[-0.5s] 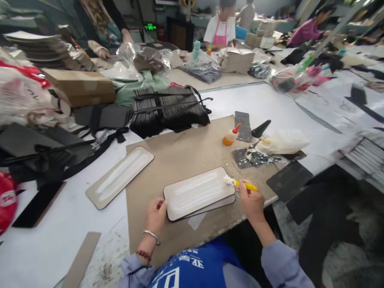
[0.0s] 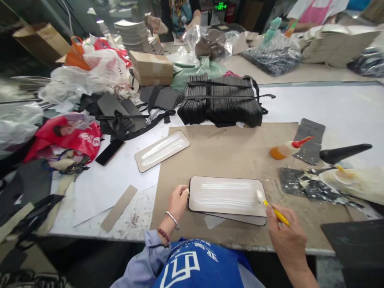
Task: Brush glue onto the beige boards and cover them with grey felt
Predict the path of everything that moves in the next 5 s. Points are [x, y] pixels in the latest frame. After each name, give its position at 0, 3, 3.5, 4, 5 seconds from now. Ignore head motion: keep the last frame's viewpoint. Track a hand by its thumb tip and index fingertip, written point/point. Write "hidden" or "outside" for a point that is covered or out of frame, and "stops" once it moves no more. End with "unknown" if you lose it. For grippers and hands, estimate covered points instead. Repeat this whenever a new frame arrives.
yellow-handled glue brush: [273, 210] hidden hidden [226, 186] [211, 194]
beige board with black backing: [227, 197] hidden hidden [238, 203] [224, 199]

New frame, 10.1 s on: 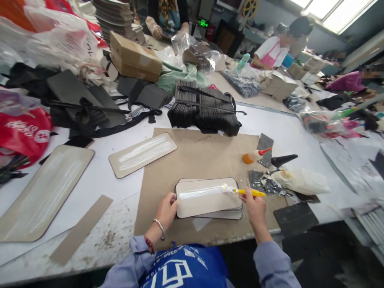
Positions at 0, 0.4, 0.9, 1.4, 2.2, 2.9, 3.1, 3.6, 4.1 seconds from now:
yellow-handled glue brush: [236, 192] [226, 189] [251, 196] [200, 222] [249, 202] [253, 200] [256, 193] [243, 194] [180, 191]

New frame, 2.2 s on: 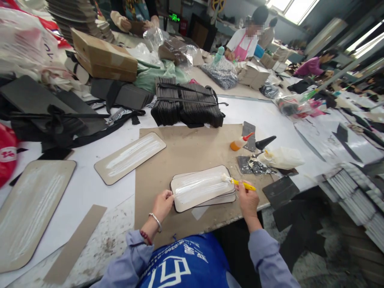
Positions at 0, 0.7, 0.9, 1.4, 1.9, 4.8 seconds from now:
yellow-handled glue brush: [239, 183] [242, 181] [244, 174] [232, 176] [175, 186] hidden
left hand: [173, 196]/[173, 199] [174, 196]/[173, 199] [174, 196]/[173, 200] [174, 195]/[175, 198] [173, 197]/[177, 193] [179, 206]/[187, 196]
right hand: [238, 182]/[238, 183] [247, 178]/[245, 180] [244, 172]/[243, 174] [231, 170]/[227, 174] [171, 188]/[177, 190] unknown

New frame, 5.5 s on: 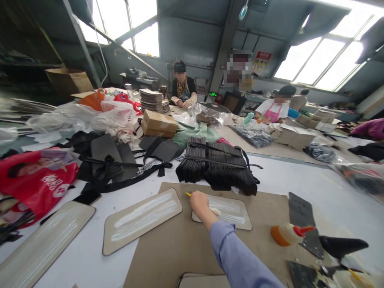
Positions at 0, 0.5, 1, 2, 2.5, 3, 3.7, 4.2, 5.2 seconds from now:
yellow-handled glue brush: [191, 196] [256, 271] outside outside outside outside outside outside outside
beige board with black backing: [207, 282] [207, 282] [207, 282] outside outside outside outside outside outside
right hand: [195, 198]/[194, 200] [258, 235]/[244, 241] outside outside outside outside outside outside outside

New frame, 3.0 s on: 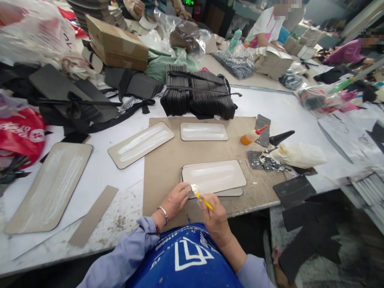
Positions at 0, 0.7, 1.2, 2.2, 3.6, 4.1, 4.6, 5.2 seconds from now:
yellow-handled glue brush: [203, 199] [234, 183] [232, 184] [231, 186] [199, 197] [199, 198] [197, 203] [199, 202]
left hand: [187, 196]/[191, 192] [186, 195]/[187, 193] [187, 189]/[184, 186] [184, 185]/[186, 182] [190, 184]/[187, 185] [189, 187]/[188, 185] [189, 187]/[188, 186] [193, 194]/[191, 185]
right hand: [202, 202]/[198, 197] [238, 180]/[236, 182] [234, 186]/[232, 182] [228, 191]/[226, 185] [199, 196]/[194, 194] [198, 199]/[194, 195] stops

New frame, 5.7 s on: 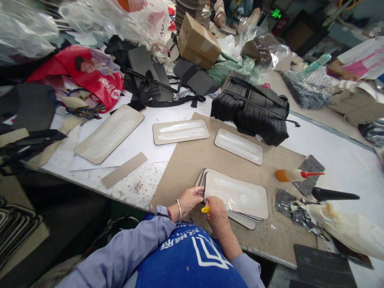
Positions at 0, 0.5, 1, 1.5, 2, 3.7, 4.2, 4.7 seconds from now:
yellow-handled glue brush: [208, 210] [210, 209] [290, 209] hidden hidden [374, 238] [339, 219] [332, 235]
beige board with black backing: [236, 195] [236, 195] [262, 191] hidden hidden hidden [237, 194] [237, 195]
right hand: [210, 203]/[206, 204] [206, 205]/[207, 203] [280, 203]/[283, 207] unknown

